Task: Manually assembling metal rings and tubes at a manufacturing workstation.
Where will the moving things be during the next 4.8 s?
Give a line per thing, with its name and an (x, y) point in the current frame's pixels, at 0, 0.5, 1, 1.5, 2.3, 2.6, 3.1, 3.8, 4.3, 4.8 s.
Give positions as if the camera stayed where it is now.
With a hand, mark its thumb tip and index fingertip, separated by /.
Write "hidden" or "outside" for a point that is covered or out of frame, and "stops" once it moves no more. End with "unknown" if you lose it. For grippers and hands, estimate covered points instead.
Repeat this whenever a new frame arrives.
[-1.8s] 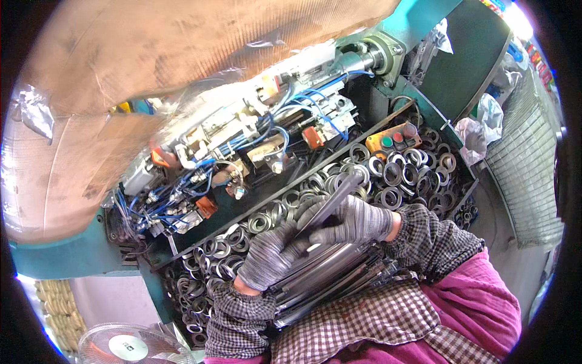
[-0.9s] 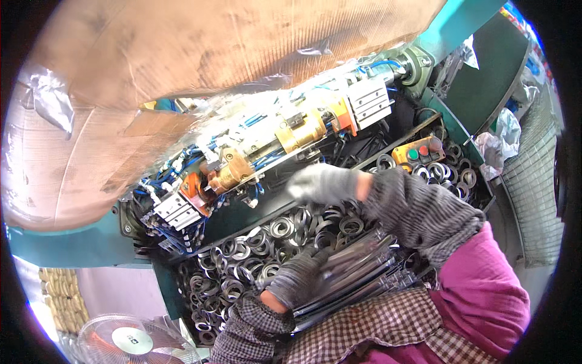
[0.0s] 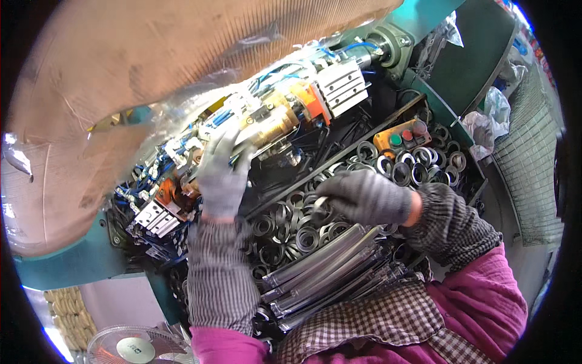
long metal strip: (241, 138) (228, 149) (228, 149) (228, 149) (228, 149) (228, 149) hidden hidden hidden hidden
metal ring: (325, 200) (317, 227) (302, 210) (288, 118) (280, 121) (280, 121) hidden hidden hidden hidden
metal ring: hidden (299, 230) (287, 231) (184, 190) (183, 191) (183, 191) hidden hidden hidden hidden
long metal strip: hidden hidden hidden hidden (321, 251) (342, 211) (329, 176) (273, 167) (244, 162) (244, 162)
long metal strip: hidden hidden hidden hidden hidden hidden (311, 247) (242, 171) (246, 141) (256, 143)
metal ring: hidden hidden hidden hidden hidden hidden hidden hidden (369, 210) (353, 228)
left hand: (248, 147)/(237, 133) (297, 247)/(299, 228) (310, 256)/(287, 205) (202, 200)/(179, 174) (292, 244)/(286, 239) (315, 253)/(314, 236) (293, 257)/(296, 241) (229, 186)/(234, 176) (251, 184)/(242, 163) (248, 157)/(244, 135)
right hand: (333, 204)/(320, 191) (312, 219)/(309, 214) (313, 224)/(295, 194) (292, 137)/(275, 105) (398, 148)/(399, 137) (344, 212)/(339, 197) (321, 184)/(308, 182) (349, 211)/(351, 194) (362, 209)/(365, 198) (360, 223)/(351, 210)

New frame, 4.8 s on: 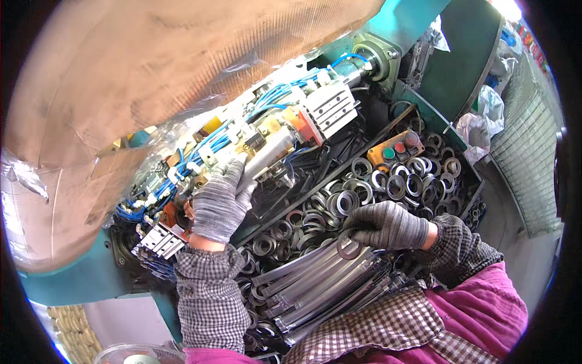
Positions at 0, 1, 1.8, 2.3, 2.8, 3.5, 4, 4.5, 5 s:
long metal strip: (252, 167) (226, 174) (226, 174) (226, 174) (226, 174) (226, 174) hidden hidden hidden
metal ring: (350, 244) (340, 259) (325, 234) (287, 141) (275, 143) (275, 143) hidden hidden hidden
metal ring: hidden (262, 250) (281, 264) (185, 219) (186, 216) (186, 216) hidden hidden hidden
long metal strip: hidden hidden hidden hidden hidden (279, 249) (367, 222) (226, 190) (231, 200)
long metal strip: hidden hidden hidden hidden hidden hidden (319, 276) (216, 239) (222, 171)
left hand: (246, 181)/(240, 160) (270, 258)/(265, 253) (312, 282)/(285, 240) (200, 233)/(179, 207) (271, 263)/(263, 240) (286, 259)/(284, 250) (302, 274)/(300, 262) (221, 246)/(220, 224) (240, 180)/(228, 165)
right hand: (357, 238)/(348, 226) (345, 253)/(334, 244) (318, 236)/(308, 223) (302, 162)/(286, 133) (321, 166)/(309, 137) (379, 184)/(373, 169) (355, 236)/(346, 240) (240, 190)/(235, 192) (347, 202)/(348, 190)

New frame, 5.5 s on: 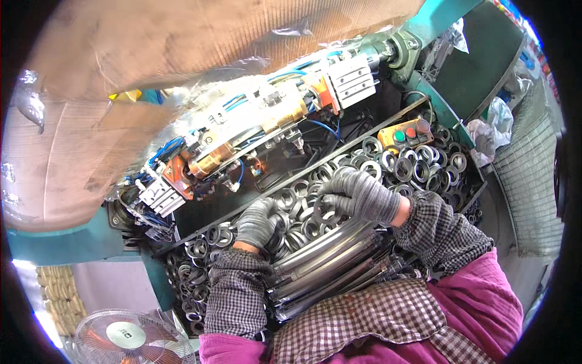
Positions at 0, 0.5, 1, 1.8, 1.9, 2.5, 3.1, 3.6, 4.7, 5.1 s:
metal ring: (327, 208) (323, 221) (330, 126) (298, 108) (298, 108) hidden hidden hidden hidden hidden
metal ring: (278, 221) (301, 214) (201, 175) (196, 163) (196, 163) (196, 163) hidden hidden hidden hidden
long metal strip: hidden hidden hidden (326, 238) (326, 238) (360, 216) (349, 159) (260, 141) stops
long metal strip: hidden hidden hidden hidden hidden hidden (328, 228) (322, 240) (246, 126) (246, 126)
metal ring: hidden hidden hidden hidden hidden hidden hidden hidden (330, 240) (327, 259)
left hand: (280, 217)/(275, 205) (313, 240)/(303, 192) (225, 199)/(205, 167) (316, 249)/(314, 237) (316, 247)/(314, 236) (331, 247)/(329, 231) (310, 242)/(314, 228) (315, 253)/(322, 232) (252, 204)/(239, 178) (272, 242)/(264, 210)
right hand: (328, 201)/(320, 194) (319, 208)/(310, 202) (323, 148)/(314, 115) (391, 150)/(392, 133) (400, 153)/(401, 140) (355, 222)/(350, 213) (341, 173)/(326, 171) (270, 153)/(278, 177) (328, 235)/(321, 225) (333, 255)/(325, 246)

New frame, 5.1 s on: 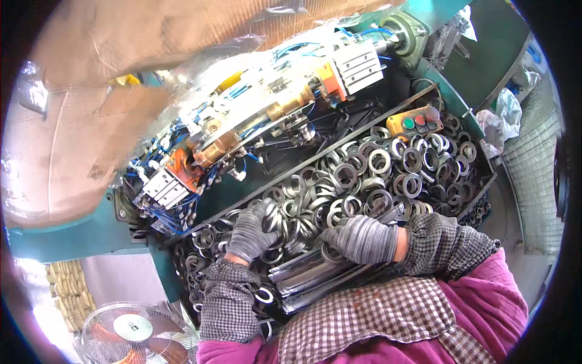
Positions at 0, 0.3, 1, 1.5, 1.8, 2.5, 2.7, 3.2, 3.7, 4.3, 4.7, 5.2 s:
metal ring: (334, 249) (330, 246) (353, 219) (343, 223) (348, 206) (332, 112) (311, 87) (303, 89) (303, 89) hidden hidden hidden
metal ring: hidden hidden (296, 206) (320, 216) (322, 205) (198, 173) (195, 159) (197, 155) (197, 155) hidden hidden hidden
long metal strip: hidden hidden hidden hidden hidden hidden hidden hidden (336, 213) (366, 171) (292, 147) (263, 132)
left hand: (278, 232)/(269, 200) (309, 212)/(304, 184) (298, 209)/(294, 200) (306, 222)/(311, 206) (333, 228)/(315, 184) (213, 183)/(196, 160) (210, 172)/(189, 144) (311, 248)/(309, 230) (302, 225)/(305, 219) (321, 240)/(320, 233) (324, 243)/(320, 236) (316, 233)/(319, 217)
right hand: (340, 245)/(331, 236) (333, 241)/(324, 231) (349, 213)/(338, 202) (336, 218)/(322, 208) (341, 208)/(327, 194) (336, 128)/(327, 92) (318, 107)/(298, 74) (352, 124)/(343, 92) (410, 135)/(410, 126) (365, 163)/(354, 162) (294, 142)/(284, 139) (301, 166)/(311, 162)

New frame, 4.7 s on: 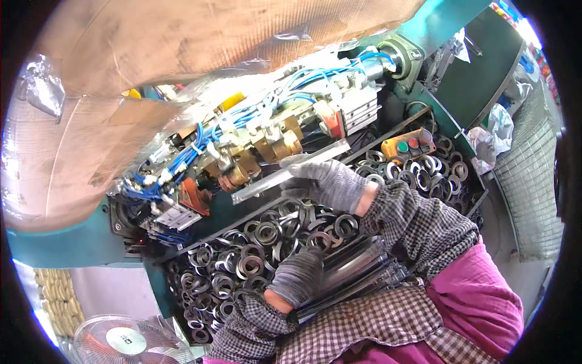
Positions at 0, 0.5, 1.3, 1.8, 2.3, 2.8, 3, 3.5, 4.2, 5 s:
long metal strip: (291, 172) (263, 156) (263, 156) (263, 156) (263, 156) (263, 156) (263, 156) (263, 156) (263, 156) hidden
long metal strip: hidden (320, 250) (263, 153) (249, 140) (249, 140) (249, 140) (249, 140) (249, 140) (249, 140) hidden
metal ring: hidden hidden (353, 197) (357, 216) (327, 261) (325, 218) (313, 208) (309, 113) (303, 118) hidden
metal ring: hidden hidden hidden (271, 229) (306, 241) (314, 235) (284, 227) (197, 177) (201, 178) hidden
long metal strip: hidden hidden (316, 254) (316, 254) (316, 254) (316, 254) (316, 254) (316, 254) (310, 230) (321, 174)
left hand: (320, 264)/(317, 258) (313, 255)/(316, 240) (252, 165)/(254, 153) (269, 235)/(264, 221) (298, 241)/(303, 219) (320, 259)/(306, 213) (291, 236)/(278, 207) (209, 194)/(189, 163) (294, 237)/(291, 234) (319, 268)/(322, 251)
right hand: (294, 168)/(284, 165) (299, 191)/(309, 186) (354, 189)/(346, 179) (361, 210)/(350, 197) (324, 248)/(313, 242) (327, 228)/(313, 203) (327, 230)/(306, 182) (305, 135)/(292, 104) (405, 154)/(405, 149) (310, 172)/(303, 179)

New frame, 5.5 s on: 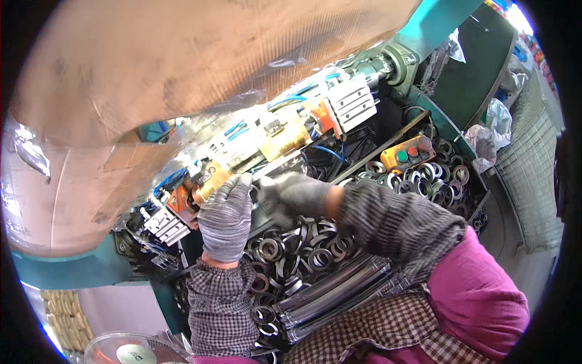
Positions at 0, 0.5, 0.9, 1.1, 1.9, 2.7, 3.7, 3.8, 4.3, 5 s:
long metal strip: (255, 178) (243, 160) (243, 160) (243, 160) (243, 160) (243, 160) hidden hidden hidden hidden
metal ring: hidden (340, 204) (319, 248) (324, 247) (315, 210) (294, 135) hidden hidden hidden hidden
metal ring: hidden (269, 248) (291, 244) (298, 244) (266, 241) (198, 199) hidden hidden hidden hidden
long metal strip: hidden hidden hidden hidden hidden hidden hidden hidden (337, 261) (289, 191)
long metal strip: hidden hidden hidden hidden hidden hidden hidden hidden (314, 250) (212, 196)
left hand: (243, 193)/(244, 178) (268, 247)/(266, 235) (284, 255)/(288, 244) (290, 253)/(289, 228) (269, 254)/(252, 220) (327, 283)/(321, 273) (321, 302)/(298, 271) (319, 304)/(300, 273) (295, 263)/(291, 259) (217, 222)/(213, 203)
right hand: (266, 198)/(273, 195) (343, 208)/(342, 202) (315, 245)/(302, 242) (315, 244)/(304, 243) (325, 229)/(302, 192) (376, 168)/(373, 146) (358, 282)/(345, 252) (361, 282)/(349, 251) (370, 255)/(367, 245) (283, 184)/(277, 189)

